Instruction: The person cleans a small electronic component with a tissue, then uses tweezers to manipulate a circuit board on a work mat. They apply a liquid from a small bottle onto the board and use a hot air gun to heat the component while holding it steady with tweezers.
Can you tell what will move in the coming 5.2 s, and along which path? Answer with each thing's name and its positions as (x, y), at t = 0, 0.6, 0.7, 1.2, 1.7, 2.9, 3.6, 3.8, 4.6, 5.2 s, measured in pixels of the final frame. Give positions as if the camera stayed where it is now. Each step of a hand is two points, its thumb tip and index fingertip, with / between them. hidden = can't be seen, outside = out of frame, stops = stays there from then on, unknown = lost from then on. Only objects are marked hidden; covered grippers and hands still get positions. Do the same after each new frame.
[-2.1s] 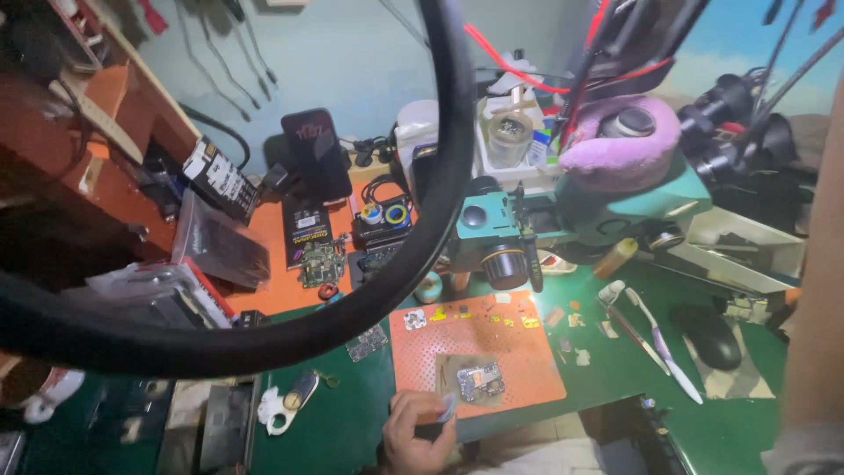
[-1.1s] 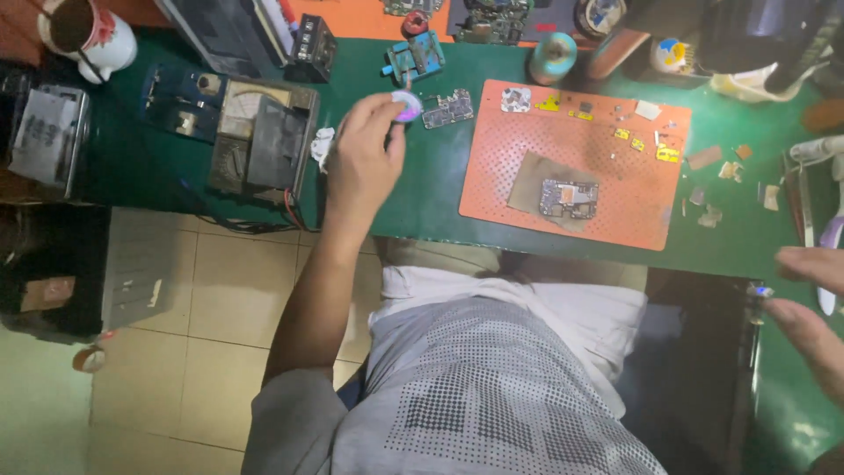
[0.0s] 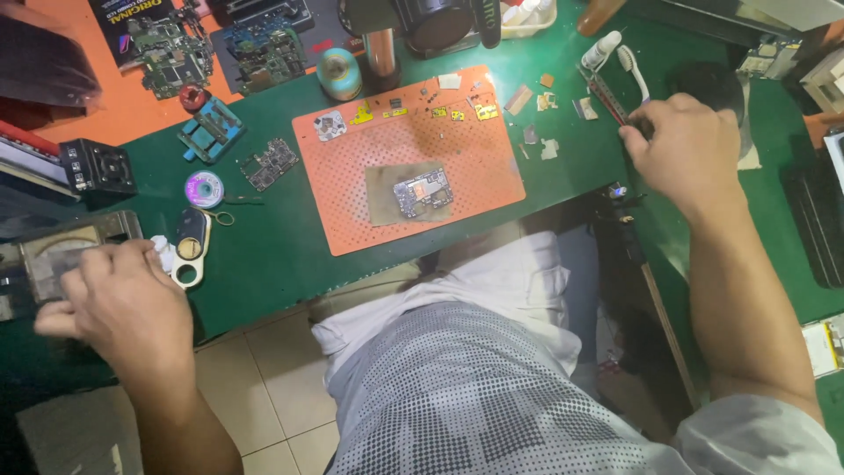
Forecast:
crumpled white tissue: (162, 249) (374, 239) (394, 237) (472, 261) (448, 257) hidden (227, 239) stops
metal tweezers: (609, 100) (640, 95) (625, 113) (490, 252) (504, 250) (492, 247) (470, 240) (462, 209) (503, 277) (498, 289)
left hand: (147, 253)/(148, 251) (357, 239)/(351, 234) (375, 235)/(369, 230) (458, 263)/(439, 221) (464, 256)/(459, 240) (304, 241)/(280, 220) (412, 271)/(409, 262) (376, 244)/(371, 223) (386, 271)/(379, 263) (406, 291)/(387, 231)
right hand: (627, 132)/(636, 124) (642, 111)/(658, 109) (631, 132)/(658, 94) (471, 271)/(465, 244) (489, 247)/(476, 243) (478, 259)/(473, 257) (468, 258)/(457, 259) (478, 243)/(462, 184) (476, 289)/(481, 269) (465, 299)/(465, 282)

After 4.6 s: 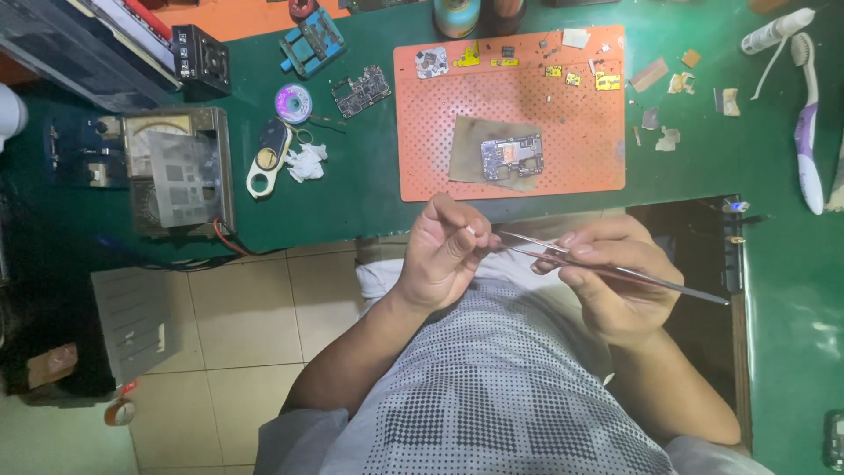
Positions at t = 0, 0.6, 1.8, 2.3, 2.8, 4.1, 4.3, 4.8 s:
metal tweezers: (609, 267) (600, 279) hidden hidden hidden (551, 210) (546, 207) (547, 215)
left hand: (468, 231)/(461, 222) (484, 257)/(477, 191) (486, 180)/(471, 140) (505, 166)/(493, 125) (504, 169)/(492, 122) (506, 185)/(489, 154) stops
right hand: (569, 273)/(580, 253) (555, 280)/(559, 262) (726, 119)/(751, 119) unknown

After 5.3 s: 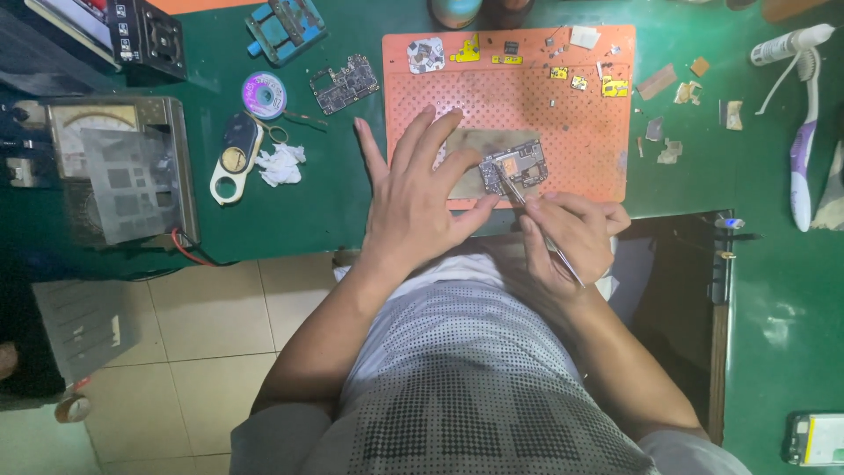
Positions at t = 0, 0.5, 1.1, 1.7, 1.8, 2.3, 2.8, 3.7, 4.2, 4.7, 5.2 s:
metal tweezers: (542, 228) (547, 238) (559, 225) (560, 231) (561, 230) (548, 233) (545, 239) (541, 236) (544, 243) (561, 244) (538, 237)
left hand: (497, 198)/(480, 163) (498, 198)/(483, 163) (501, 203)/(493, 172) (487, 197)/(494, 174) (486, 198)/(490, 175) (487, 198)/(483, 167) stops
right hand: (528, 211)/(529, 207) (533, 219)/(533, 212) (542, 210)/(544, 205) (542, 216)/(546, 208) (541, 214)/(544, 207) (534, 212)/(531, 206) (531, 222)/(528, 218) (528, 220)/(526, 212) (532, 223)/(532, 213) (552, 235)/(553, 227) (529, 226)/(528, 220)

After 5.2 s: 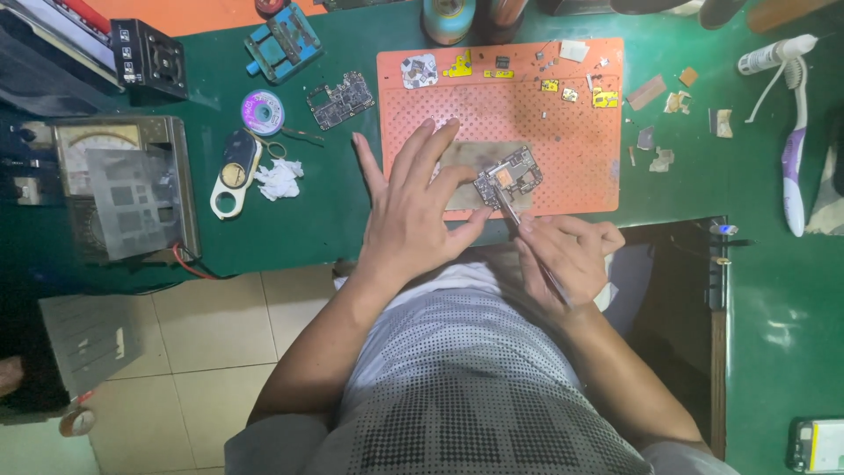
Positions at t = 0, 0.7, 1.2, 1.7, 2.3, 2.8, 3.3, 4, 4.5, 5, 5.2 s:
metal tweezers: (531, 247) (593, 268) (546, 263) (527, 248) (525, 251) (531, 255) (529, 251) (588, 263) (582, 264) (558, 247) (555, 245)
phone circuit board with copper and silver shield: (508, 177) (512, 188) (490, 171) (488, 169) (488, 170) (488, 170) (488, 170) (500, 184) (453, 184) (299, 150) (304, 149)
left hand: (489, 211)/(474, 182) (503, 216)/(544, 146) (466, 172)/(475, 127) (463, 177)/(472, 126) (465, 179)/(474, 125) (465, 179)/(471, 126) (464, 180)/(471, 127) (478, 192)/(524, 137) (451, 198)/(454, 149) (301, 173)/(278, 123) (314, 168)/(300, 123)
right hand: (523, 236)/(522, 230) (582, 251)/(585, 240) (532, 251)/(534, 242) (509, 239)/(512, 231) (514, 241)/(513, 233) (515, 239)/(521, 231) (512, 238)/(518, 230) (571, 244)/(576, 236) (570, 250)/(571, 240) (545, 235)/(548, 227) (534, 232)/(541, 224)

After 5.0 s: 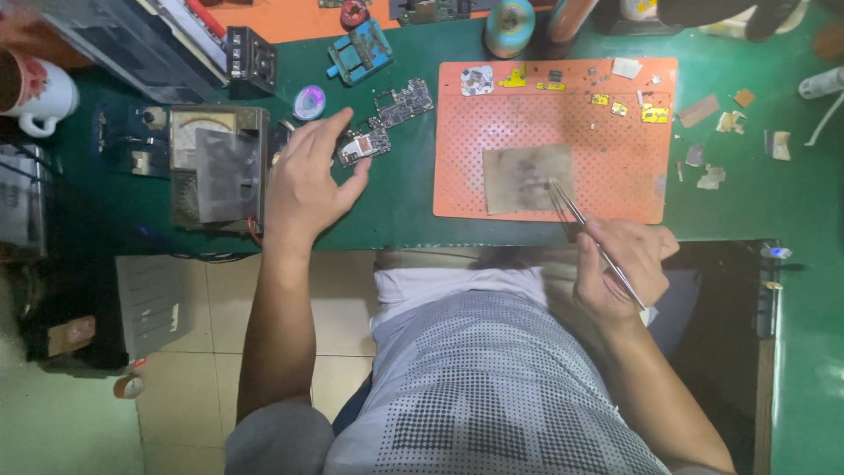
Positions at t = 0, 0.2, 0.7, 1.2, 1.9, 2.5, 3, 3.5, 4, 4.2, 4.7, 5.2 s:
metal tweezers: (596, 245) (593, 243) (601, 248) (627, 252) (751, 222) outside (834, 181) (721, 244) (688, 208) stops
dark phone circuit board: (404, 102) (404, 102) (402, 113) (538, 172) stops
small white bottle with blue label: (823, 83) (823, 83) (823, 83) (823, 83) (823, 83) (823, 83) (732, 137) (513, 191) (531, 160) stops
left hand: (363, 161)/(350, 115) (375, 158)/(369, 116) (403, 131)/(381, 70) (529, 188)/(536, 136) (504, 146)/(517, 116) (521, 191)/(529, 128) (532, 202)/(526, 169) (521, 213)/(511, 180) (542, 171)/(536, 148) (543, 169)/(539, 148) stops
right hand: (584, 233)/(587, 226) (573, 229)/(580, 222) (581, 234)/(589, 228) (608, 239)/(616, 232) (730, 203)/(751, 193) outside (703, 145)/(723, 141) (694, 235)/(648, 210) (703, 217)/(649, 199) (701, 215)/(650, 199) (697, 214)/(649, 199) (688, 211)/(645, 196)

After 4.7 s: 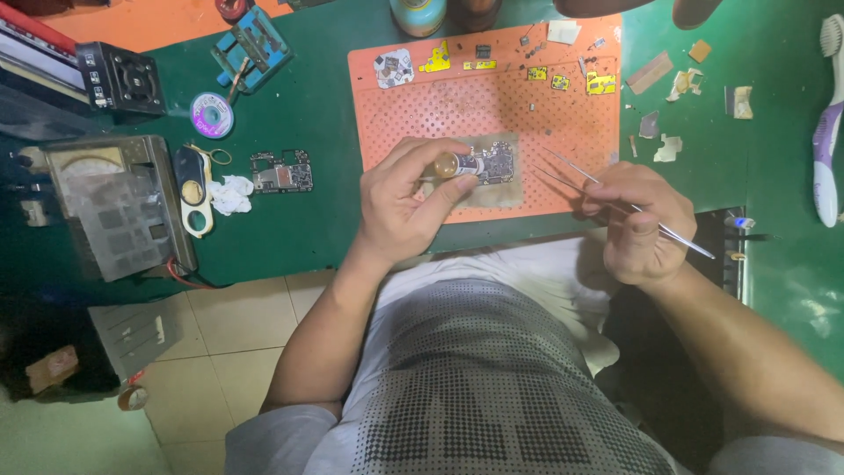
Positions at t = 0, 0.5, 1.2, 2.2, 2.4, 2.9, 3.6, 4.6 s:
metal tweezers: (630, 205) (628, 207) (627, 205) (624, 205) (624, 206) (599, 201) (536, 151) (544, 162)
small white bottle with blue label: (458, 165) (460, 166) (459, 163) (457, 162) (454, 162) (410, 154) (398, 162) (403, 162)
left hand: (472, 175)/(465, 152) (475, 175)/(467, 152) (473, 175)/(466, 152) (471, 174)/(464, 151) (468, 176)/(458, 151) (426, 166)/(410, 136) (420, 170)/(406, 144) (425, 171)/(410, 145)
right hand: (643, 215)/(595, 193) (633, 215)/(590, 192) (630, 216)/(590, 191) (628, 215)/(588, 192) (629, 217)/(588, 193) (577, 207)/(574, 182) (496, 179)/(507, 174) (501, 186)/(509, 173)

